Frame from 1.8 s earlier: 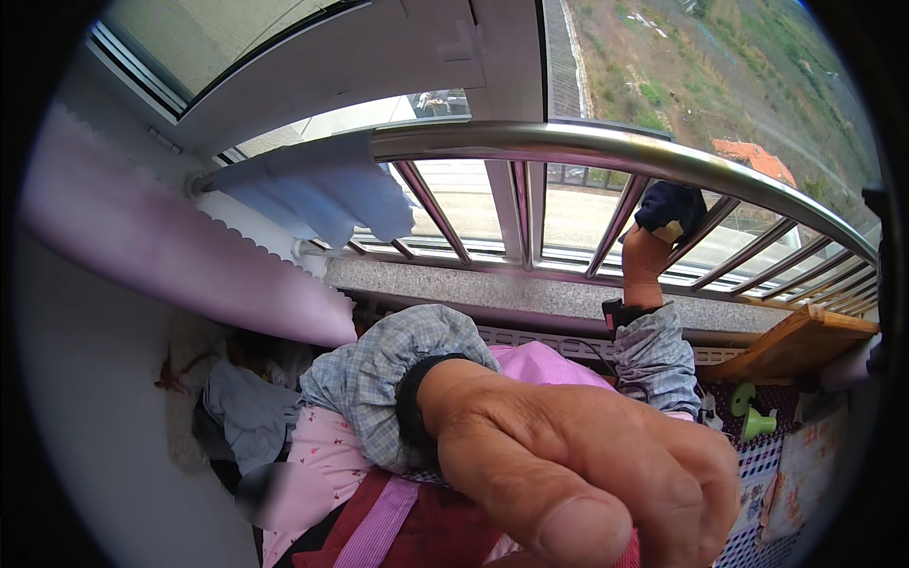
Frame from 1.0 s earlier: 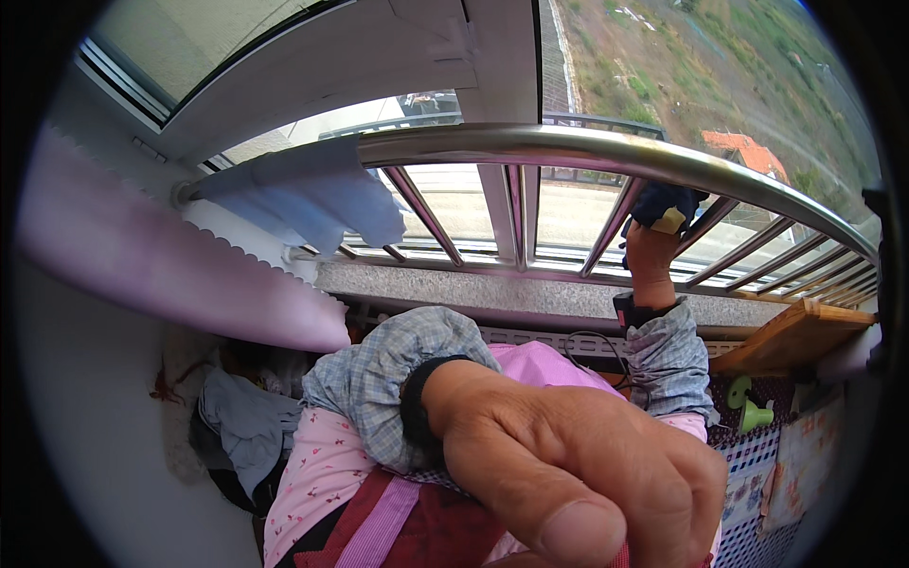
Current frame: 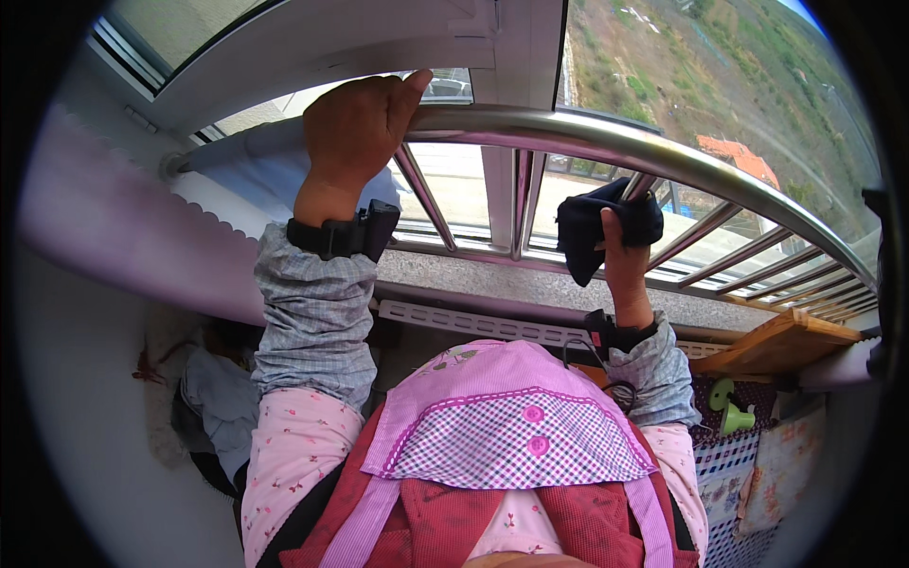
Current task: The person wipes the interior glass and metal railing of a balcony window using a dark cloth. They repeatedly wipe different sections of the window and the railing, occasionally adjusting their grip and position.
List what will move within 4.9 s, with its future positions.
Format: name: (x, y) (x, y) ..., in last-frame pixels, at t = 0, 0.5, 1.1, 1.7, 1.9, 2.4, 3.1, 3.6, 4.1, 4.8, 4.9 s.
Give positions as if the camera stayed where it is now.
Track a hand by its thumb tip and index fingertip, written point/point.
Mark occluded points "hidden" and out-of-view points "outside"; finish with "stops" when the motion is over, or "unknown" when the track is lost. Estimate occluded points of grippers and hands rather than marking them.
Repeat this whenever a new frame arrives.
dark navy cloth with yellow patches: (602, 223) (595, 264) (588, 215) (595, 278) (547, 243) (573, 189) (565, 205) (598, 235) (618, 208) (597, 245) (587, 242)
right hand: (603, 210)/(605, 201) (592, 268)/(591, 248) (608, 204)/(607, 189) (579, 284)/(580, 276) (546, 232)/(552, 224) (559, 178)/(567, 172) (552, 198)/(558, 189) (601, 247)/(604, 226) (613, 213)/(621, 210) (585, 240)/(583, 237) (583, 228)/(579, 229)

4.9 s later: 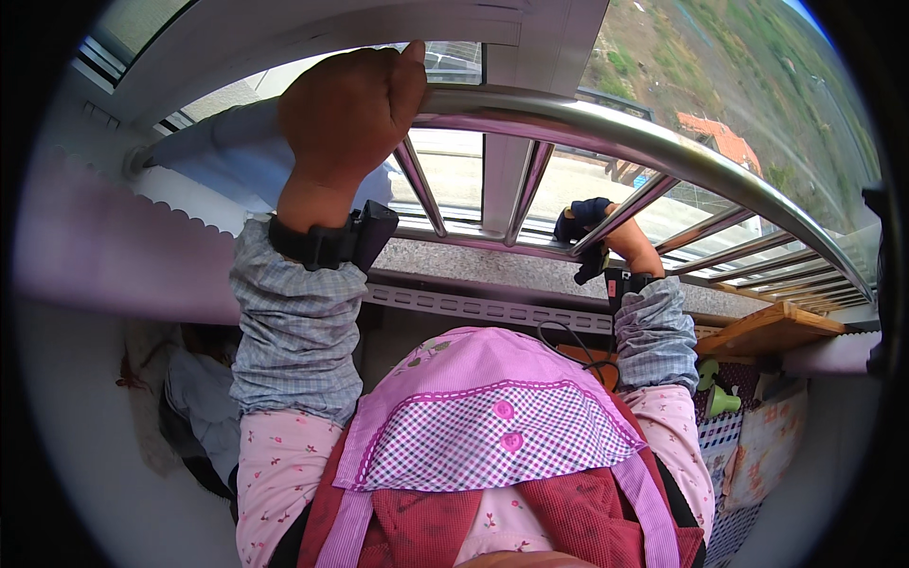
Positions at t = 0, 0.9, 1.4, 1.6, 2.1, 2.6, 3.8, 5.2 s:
dark navy cloth with yellow patches: (584, 227) (585, 276) (538, 228) (572, 185) (572, 174) (546, 239) (654, 237) (665, 255)
left hand: (418, 52)/(390, 85) (421, 50)/(390, 90) (418, 51)/(388, 91) (415, 52)/(389, 93) (403, 54)/(380, 86) (376, 50)/(368, 78) (373, 56)/(363, 84) (364, 55)/(358, 80)
right hand: (580, 213)/(575, 214) (576, 286)/(574, 268) (541, 215)/(538, 200) (565, 185)/(568, 169) (566, 171)/(582, 150) (548, 243)/(543, 223) (655, 225)/(656, 217) (669, 252)/(669, 241)

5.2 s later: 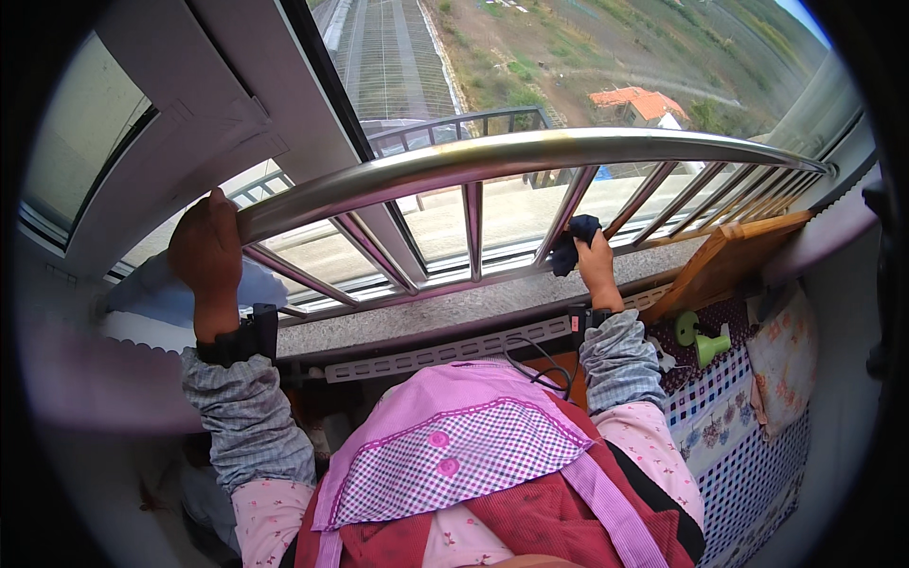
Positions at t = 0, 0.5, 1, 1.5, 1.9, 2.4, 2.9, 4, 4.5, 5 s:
dark navy cloth with yellow patches: (574, 241) (564, 208) (553, 235) (524, 245) (697, 87) hidden hidden hidden outside hidden
left hand: (217, 194)/(226, 209) (222, 190)/(226, 205) (234, 185)/(237, 205) (260, 181)/(256, 211) (267, 177)/(263, 197) (266, 175)/(269, 198) (267, 181)/(262, 206) (269, 175)/(269, 189) stops
right hand: (576, 237)/(573, 226) (572, 209)/(585, 181) (540, 252)/(546, 222) (535, 237)/(524, 208) (720, 59)/(741, 41) unknown

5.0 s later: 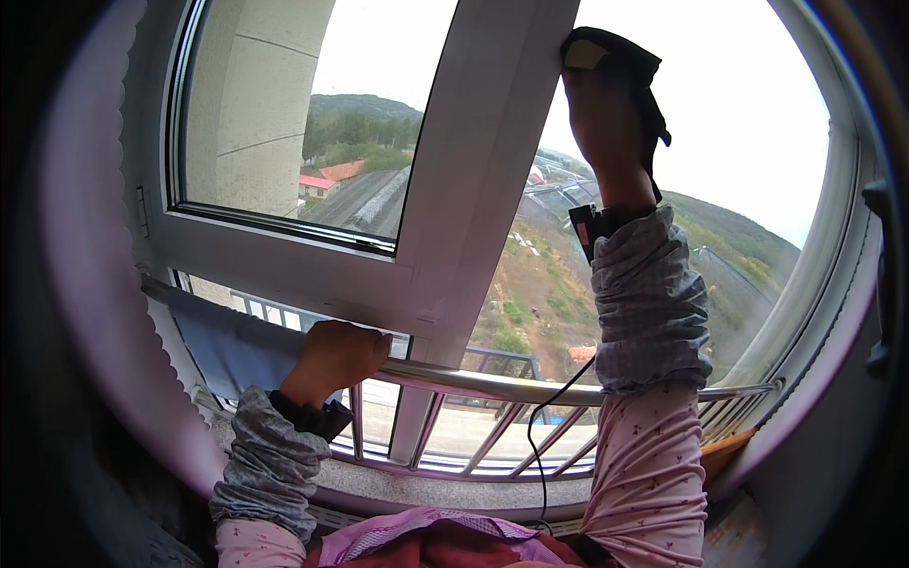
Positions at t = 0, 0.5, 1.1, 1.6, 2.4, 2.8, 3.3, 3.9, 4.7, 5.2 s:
dark navy cloth with yellow patches: (619, 71) (724, 96) (731, 338) (715, 332) (595, 238) (588, 238) (628, 356) (502, 452) (551, 229) (611, 149)
left hand: (386, 339)/(368, 346) (373, 343)/(351, 352) (357, 346)/(342, 347) (362, 344)/(350, 344) (381, 336)/(359, 346) (380, 337)/(357, 346) (390, 337)/(379, 334) (493, 431)/(518, 426) (578, 251)/(574, 228) (645, 158)/(641, 124)
right hand: (574, 80)/(569, 63) (687, 79)/(694, 72) (737, 308)/(734, 312) (715, 298)/(710, 300) (556, 270)/(560, 252) (584, 249)/(578, 231) (673, 303)/(663, 287) (512, 440)/(511, 418) (622, 353)/(620, 357) (619, 356)/(619, 369)

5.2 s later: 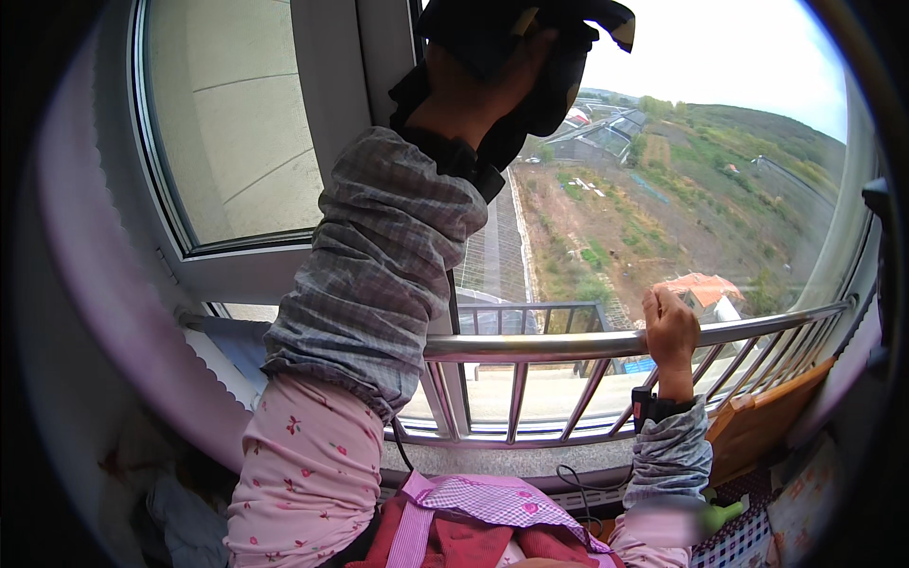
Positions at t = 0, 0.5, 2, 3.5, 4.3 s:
dark navy cloth with yellow patches: (518, 50) (614, 140) (672, 263) (739, 53) (797, 142)
left hand: (564, 42)/(543, 7) (615, 140)/(619, 109) (499, 346)/(494, 303) (499, 364)/(478, 340) (499, 367)/(479, 342)
right hand: (649, 291)/(654, 306) (649, 292)/(654, 307) (675, 252)/(698, 223) (719, 41)/(744, 49) (789, 130)/(793, 141)

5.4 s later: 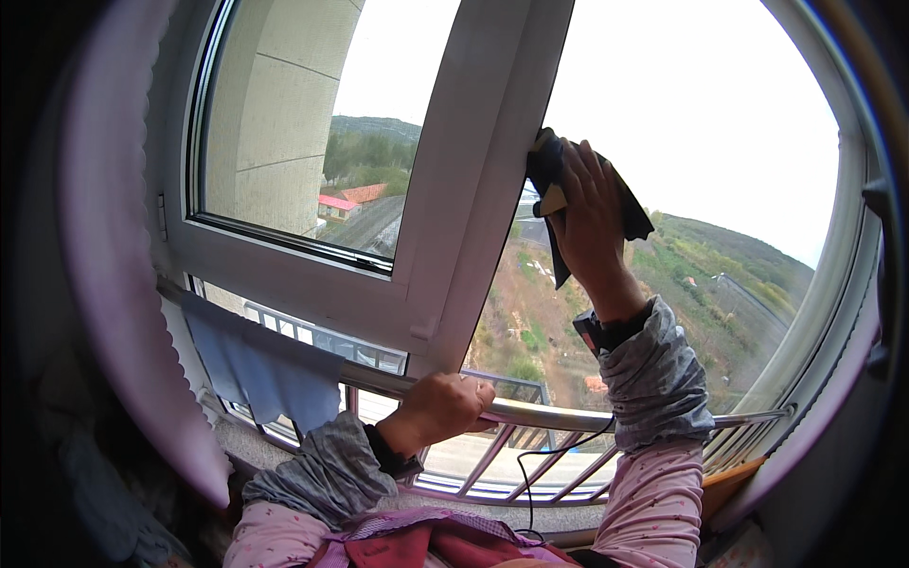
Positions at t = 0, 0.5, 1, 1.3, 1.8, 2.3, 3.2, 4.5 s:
dark navy cloth with yellow patches: (575, 192) (682, 95) (545, 266) (524, 323) (530, 311) (605, 353) (539, 275) (632, 99)
left hand: (488, 417)/(474, 398) (493, 422)/(477, 399) (495, 423)/(479, 395) (493, 421)/(478, 394) (490, 422)/(478, 396) (507, 418)/(505, 375) (543, 298)/(554, 250) (636, 92)/(630, 79)
right hand: (549, 197)/(560, 151) (659, 83)/(676, 71) (544, 278)/(536, 240) (522, 337)/(504, 306) (522, 323)/(505, 301) (603, 356)/(622, 335) (585, 387)/(584, 382) (584, 389)/(585, 383)

